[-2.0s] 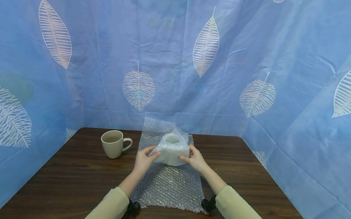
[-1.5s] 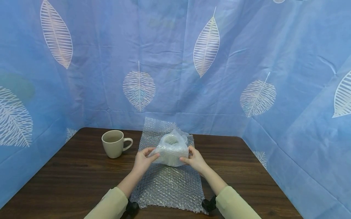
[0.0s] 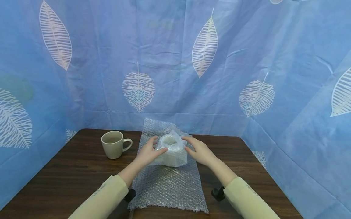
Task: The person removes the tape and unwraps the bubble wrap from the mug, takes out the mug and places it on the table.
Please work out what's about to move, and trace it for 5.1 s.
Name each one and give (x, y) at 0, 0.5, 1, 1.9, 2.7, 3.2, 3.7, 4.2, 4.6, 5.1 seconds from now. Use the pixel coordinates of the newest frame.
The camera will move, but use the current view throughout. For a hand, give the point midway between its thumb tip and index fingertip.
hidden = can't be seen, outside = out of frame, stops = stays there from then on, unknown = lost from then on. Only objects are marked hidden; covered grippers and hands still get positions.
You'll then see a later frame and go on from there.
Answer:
right hand: (187, 143) (181, 143) (181, 146) (183, 147) (187, 138) (189, 135) unknown

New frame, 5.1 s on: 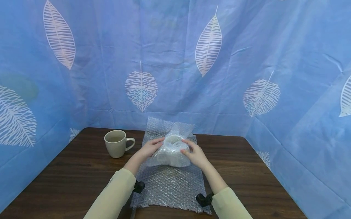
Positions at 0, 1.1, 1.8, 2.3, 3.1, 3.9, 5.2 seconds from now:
bubble wrap sheet: (173, 151) (173, 152) (172, 156) (171, 158) stops
left hand: (168, 140) (170, 142) (170, 142) (170, 142) (174, 145) (169, 142) (154, 138)
right hand: (185, 145) (186, 151) (185, 166) (183, 165) (182, 154) (179, 156) (175, 156)

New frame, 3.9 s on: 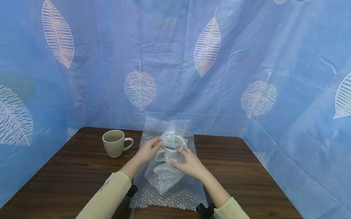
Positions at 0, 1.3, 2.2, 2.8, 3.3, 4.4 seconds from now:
left hand: (168, 142) (152, 138) (154, 150) (150, 157) (154, 162) (154, 165)

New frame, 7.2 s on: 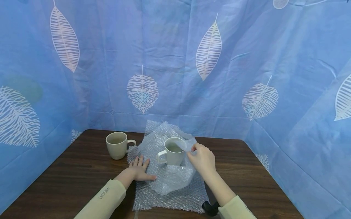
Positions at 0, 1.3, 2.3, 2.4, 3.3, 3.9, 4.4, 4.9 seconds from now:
bubble wrap sheet: (169, 161) (172, 164) (174, 166) stops
right hand: (195, 153) (209, 163) (202, 176) (202, 178) (204, 178) stops

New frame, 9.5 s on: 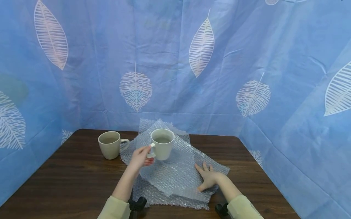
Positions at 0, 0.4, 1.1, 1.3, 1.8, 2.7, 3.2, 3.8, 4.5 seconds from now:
white ceramic mug: (162, 145) (159, 141) (147, 135) (143, 134) (131, 130) (109, 128) (99, 128) (88, 130) (79, 134)
left hand: (154, 150) (150, 147) (138, 141) (134, 139) (122, 136) (100, 137) (91, 137) (82, 140) (75, 144)

